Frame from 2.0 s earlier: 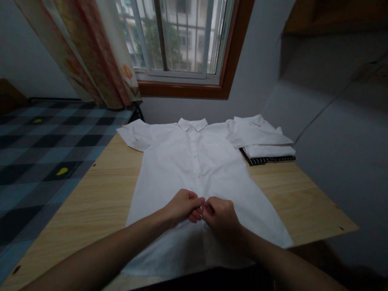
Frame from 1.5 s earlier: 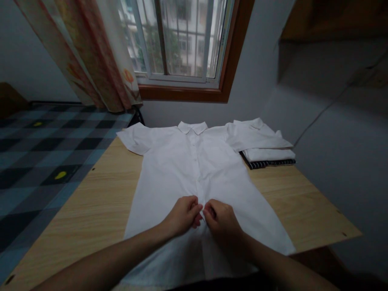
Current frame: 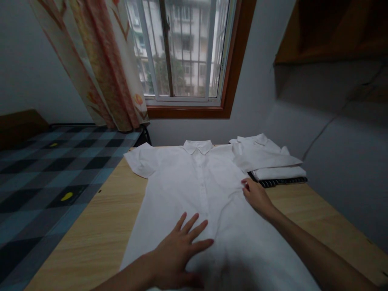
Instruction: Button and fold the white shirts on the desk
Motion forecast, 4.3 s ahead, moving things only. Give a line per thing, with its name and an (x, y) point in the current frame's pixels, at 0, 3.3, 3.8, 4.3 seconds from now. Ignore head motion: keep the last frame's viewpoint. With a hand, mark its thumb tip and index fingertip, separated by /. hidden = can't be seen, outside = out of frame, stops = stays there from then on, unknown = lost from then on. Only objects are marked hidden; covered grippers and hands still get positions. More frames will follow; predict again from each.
white long-sleeved button shirt: (205, 202) (207, 205) (207, 205) (212, 208)
left hand: (199, 290)/(215, 242) (126, 192)/(115, 188) unknown
right hand: (244, 188)/(242, 182) (265, 179)/(269, 165) (309, 182)/(303, 174) (313, 192)/(310, 185)

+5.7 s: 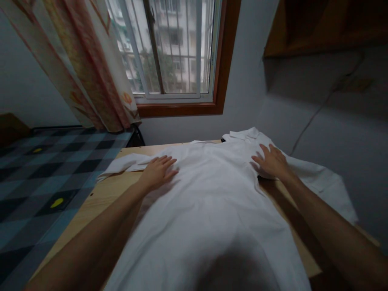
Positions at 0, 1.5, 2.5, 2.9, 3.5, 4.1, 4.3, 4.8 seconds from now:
white long-sleeved button shirt: (209, 202) (203, 191) (202, 195) (201, 194) (202, 197) (198, 197) (197, 199) (201, 200)
left hand: (176, 172)/(175, 162) (168, 164)/(159, 157) unknown
right hand: (255, 155)/(263, 144) (247, 130)/(251, 128) (214, 171)/(214, 162) (214, 171)/(214, 162) (216, 166)/(223, 148) (211, 130)/(211, 131) (197, 109)/(199, 112) (207, 120)/(209, 120)

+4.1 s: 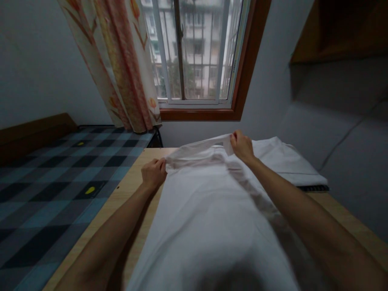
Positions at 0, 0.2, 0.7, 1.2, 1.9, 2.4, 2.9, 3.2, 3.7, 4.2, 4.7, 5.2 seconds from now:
left hand: (163, 162)/(163, 160) (180, 175)/(183, 170) (175, 163)/(177, 160) (160, 168)/(157, 170) (158, 179)/(155, 181) (149, 181)/(150, 177) (170, 171)/(164, 159) (181, 175)/(171, 165) (179, 166)/(173, 157) (207, 223)/(213, 199) unknown
right hand: (231, 136)/(231, 137) (220, 116)/(221, 118) (230, 126)/(231, 127) (230, 140)/(233, 142) (229, 208)/(226, 213) (226, 224)/(218, 223) (220, 231)/(213, 228) (214, 245)/(209, 230) (219, 252)/(209, 221) (324, 159)/(316, 161) unknown

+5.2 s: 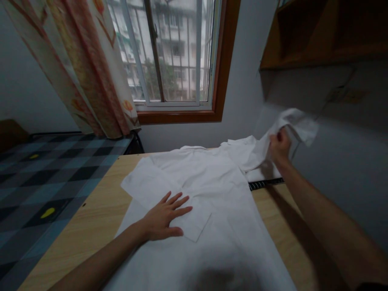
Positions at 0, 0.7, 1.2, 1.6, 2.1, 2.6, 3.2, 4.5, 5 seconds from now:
white long-sleeved button shirt: (196, 205) (195, 207) (195, 208) (194, 207) (194, 205) (194, 205) (195, 197) (194, 207) (190, 205)
left hand: (182, 235)/(193, 209) (177, 179)/(171, 171) (168, 215)/(166, 199) (155, 217)/(152, 198) (186, 226)/(194, 207) unknown
right hand: (269, 136)/(265, 133) (242, 162)/(244, 154) (241, 167)/(239, 158) (242, 164)/(241, 160) (245, 178)/(243, 169) (251, 173)/(254, 173) (254, 173)/(253, 176) (209, 185)/(218, 172) (205, 170)/(210, 161)

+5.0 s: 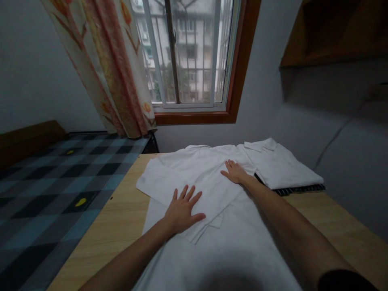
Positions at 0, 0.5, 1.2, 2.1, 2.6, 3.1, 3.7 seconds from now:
white long-sleeved button shirt: (205, 205) (211, 210) (210, 212) (211, 211) (211, 213) (209, 209) (208, 205)
right hand: (221, 171)/(227, 162) (221, 209)/(220, 190) (291, 268)/(280, 235) outside (285, 290)/(270, 250) (298, 283)/(281, 258) outside/(115, 277)

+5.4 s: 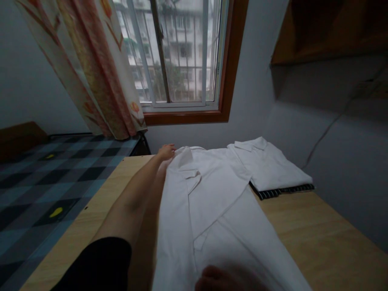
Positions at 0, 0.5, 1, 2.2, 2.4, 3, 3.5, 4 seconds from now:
white long-sleeved button shirt: hidden (208, 206) (210, 214) (212, 219) (210, 219) (204, 214) stops

